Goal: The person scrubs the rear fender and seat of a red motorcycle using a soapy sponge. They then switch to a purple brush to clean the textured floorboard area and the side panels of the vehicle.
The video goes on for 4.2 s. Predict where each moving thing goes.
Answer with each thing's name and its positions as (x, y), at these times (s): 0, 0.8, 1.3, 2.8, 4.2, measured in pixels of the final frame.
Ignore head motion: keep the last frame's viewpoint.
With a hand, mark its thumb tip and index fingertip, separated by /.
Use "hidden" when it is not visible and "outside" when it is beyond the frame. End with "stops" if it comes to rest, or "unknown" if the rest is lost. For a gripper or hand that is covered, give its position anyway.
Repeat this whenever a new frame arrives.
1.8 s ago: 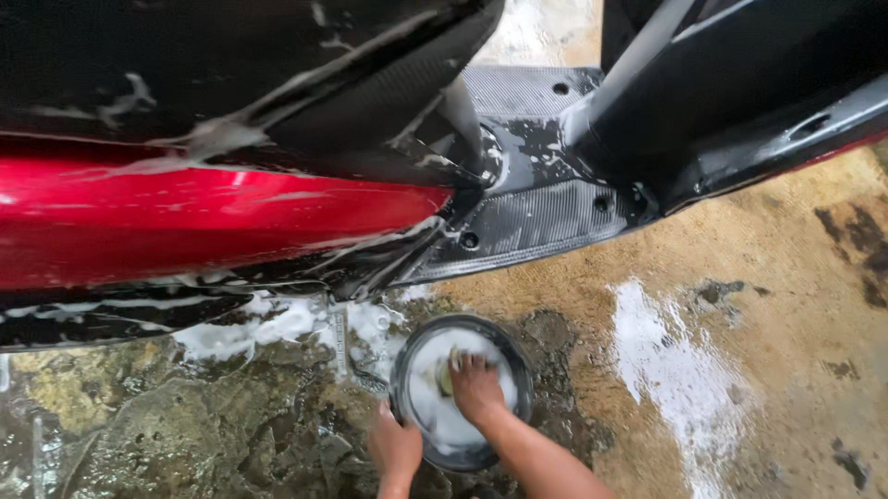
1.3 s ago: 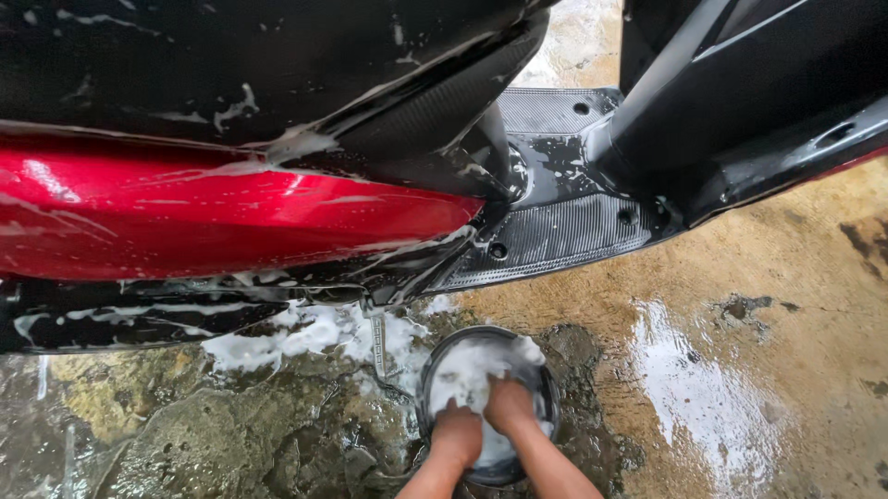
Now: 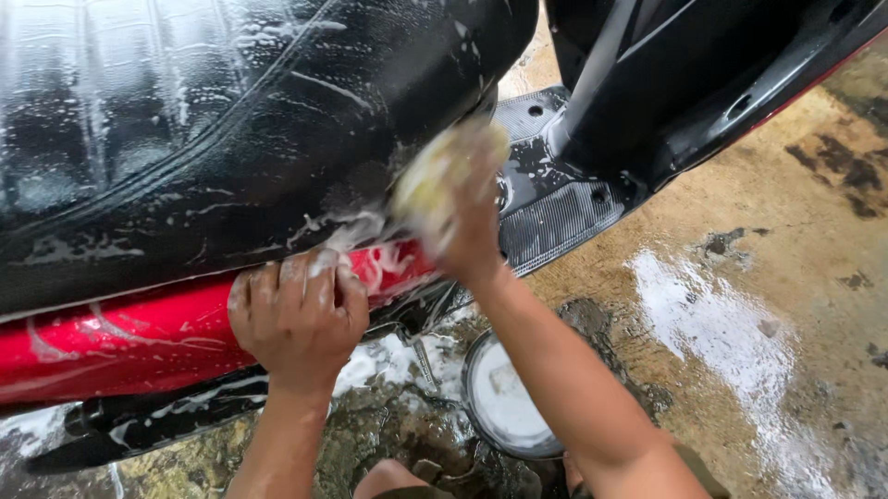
yellow sponge: (441, 177) (489, 160) (499, 168) (479, 202) (490, 199)
left hand: (337, 273)/(328, 255) (349, 267)/(340, 269) (426, 243)/(424, 190) (429, 243)/(424, 192) (428, 241)/(445, 183)
right hand: (422, 203)/(431, 163) (498, 188)/(481, 170) (499, 174)/(486, 162) (490, 223)/(482, 195) (496, 226)/(486, 200)

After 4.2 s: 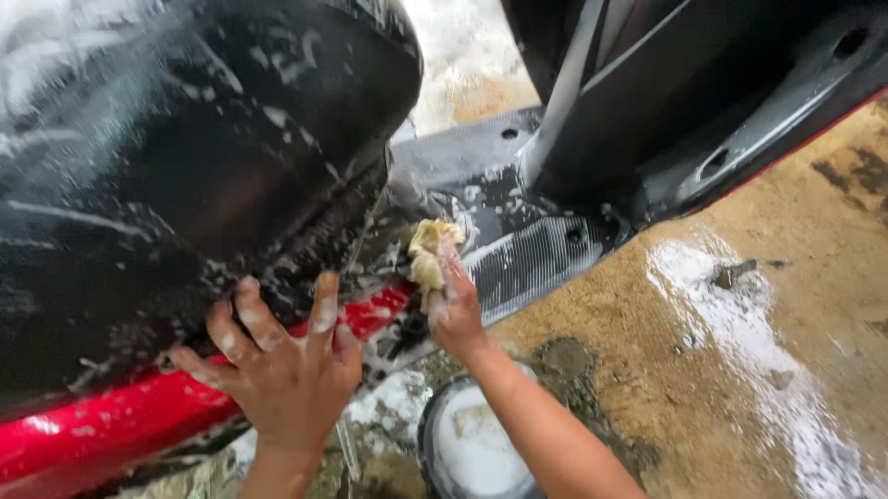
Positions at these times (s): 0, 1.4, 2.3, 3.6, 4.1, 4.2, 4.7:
yellow sponge: (433, 251) (484, 196) (563, 251) (470, 312) (491, 287) (558, 246) (460, 198)
left hand: (330, 323)/(323, 271) (460, 388)/(451, 320) (456, 379)/(454, 320) (473, 416)/(446, 341) (475, 414)/(456, 335) stops
right hand: (439, 282)/(429, 252) (493, 215)/(483, 190) (565, 278)/(566, 250) (484, 339)/(464, 311) (507, 308)/(491, 285) (562, 282)/(552, 259) (470, 218)/(456, 194)

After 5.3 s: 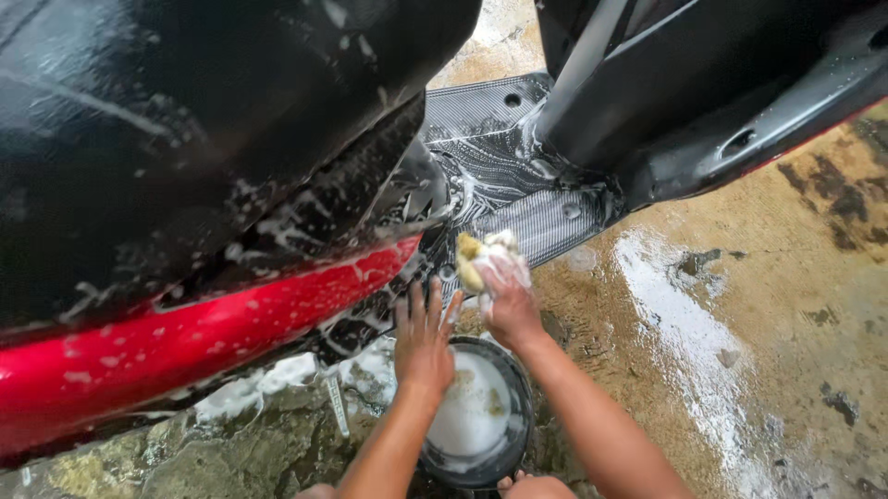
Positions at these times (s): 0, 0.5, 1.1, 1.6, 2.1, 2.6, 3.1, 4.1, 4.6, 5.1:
yellow sponge: (484, 259) (461, 256) (458, 293) (451, 278) (436, 259) (483, 256) (519, 274) (443, 423) stops
purple brush: hidden hidden hidden hidden hidden hidden hidden hidden (524, 363) (477, 252)
left hand: (447, 345)/(456, 291) (419, 348)/(425, 306) (376, 424)/(355, 426) (397, 411)/(373, 402) (401, 381)/(388, 386) (434, 354)/(437, 298) (446, 322)/(452, 273) (447, 332)/(455, 269) (449, 332)/(454, 268) (410, 355)/(410, 311)
right hand: (495, 290)/(486, 262) (466, 288)/(460, 260) (469, 312)/(453, 287) (453, 307)/(447, 286) (436, 283)/(442, 257) (491, 275)/(483, 252) (516, 298)/(515, 278) (465, 410)/(477, 399) (555, 375)/(542, 362) (509, 289)/(482, 263)

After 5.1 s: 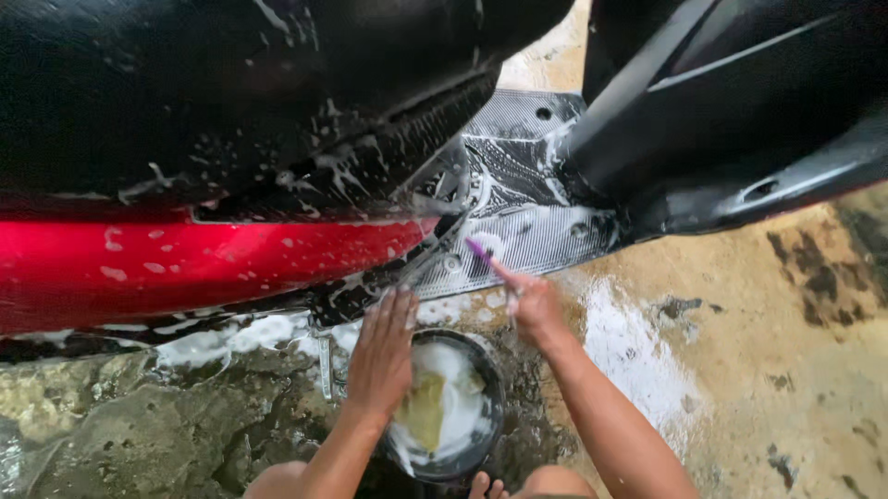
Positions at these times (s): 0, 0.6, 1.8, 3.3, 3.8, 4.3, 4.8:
purple brush: (488, 259) (496, 268) (452, 278) (453, 302) (461, 280) (487, 258) (481, 299)
left hand: (402, 344)/(412, 300) (402, 350)/(411, 302) (390, 361)/(393, 325) (406, 359)/(409, 304) (408, 360)/(410, 304) (407, 364)/(411, 304) (415, 364)/(413, 302)
right hand: (512, 301)/(491, 270) (515, 298)/(498, 275) (475, 316)/(450, 292) (482, 330)/(461, 306) (487, 326)/(464, 296) (501, 298)/(480, 268) (516, 326)/(490, 299)

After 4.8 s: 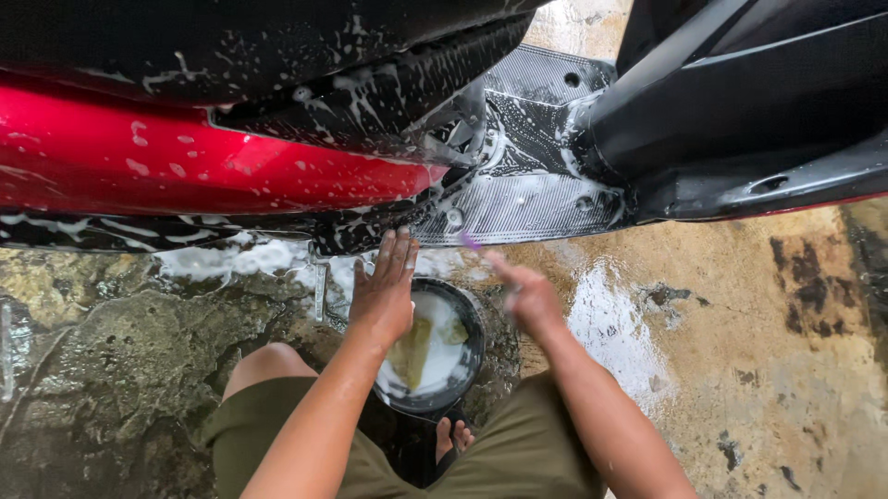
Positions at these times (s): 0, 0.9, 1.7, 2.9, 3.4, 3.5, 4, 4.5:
purple brush: (479, 249) (499, 222) (480, 216) (512, 241) (525, 212) (534, 188) (535, 242) (551, 210)
left hand: (407, 303)/(413, 244) (410, 292)/(422, 238) (416, 291)/(426, 234) (431, 297)/(427, 234) (430, 296)/(429, 233) (430, 295)/(429, 232) (436, 297)/(430, 233) (448, 274)/(464, 223)
right hand: (509, 279)/(487, 250) (517, 265)/(496, 235) (509, 253)/(492, 222) (545, 261)/(525, 242) (550, 241)/(528, 221) (558, 228)/(535, 202) (570, 267)/(547, 243) (572, 255)/(553, 220)

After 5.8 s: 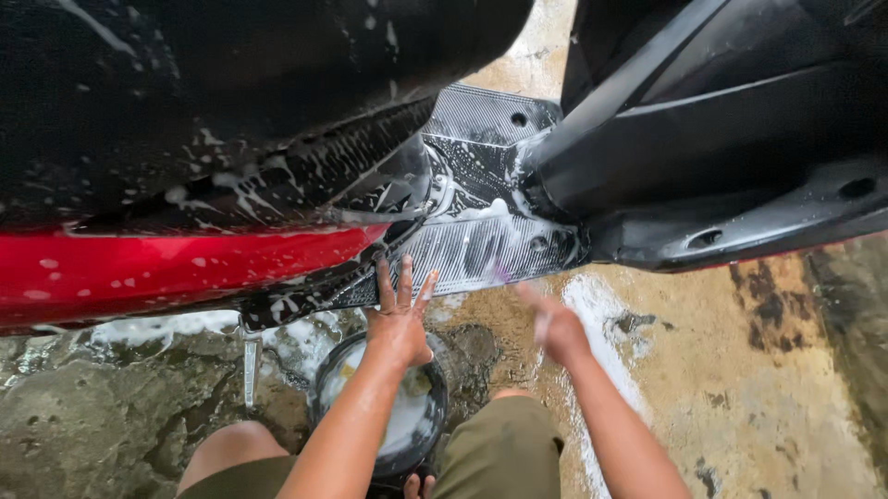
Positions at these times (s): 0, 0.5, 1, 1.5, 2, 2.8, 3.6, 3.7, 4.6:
purple brush: (508, 279) (538, 236) (544, 248) (551, 277) (565, 256) (581, 254) (541, 239) (555, 223) (477, 219)
left hand: (426, 354)/(434, 273) (434, 356)/(435, 271) (434, 352)/(434, 269) (435, 354)/(435, 269) (427, 334)/(437, 271) (457, 325)/(486, 271) (458, 329)/(489, 272) stops
right hand: (537, 313)/(512, 281) (558, 278)/(543, 249) (561, 293)/(549, 262) (559, 316)/(555, 293) (573, 301)/(564, 272) (579, 296)/(574, 270) (558, 280)/(549, 245) (561, 279)/(552, 240) (508, 262)/(488, 225)

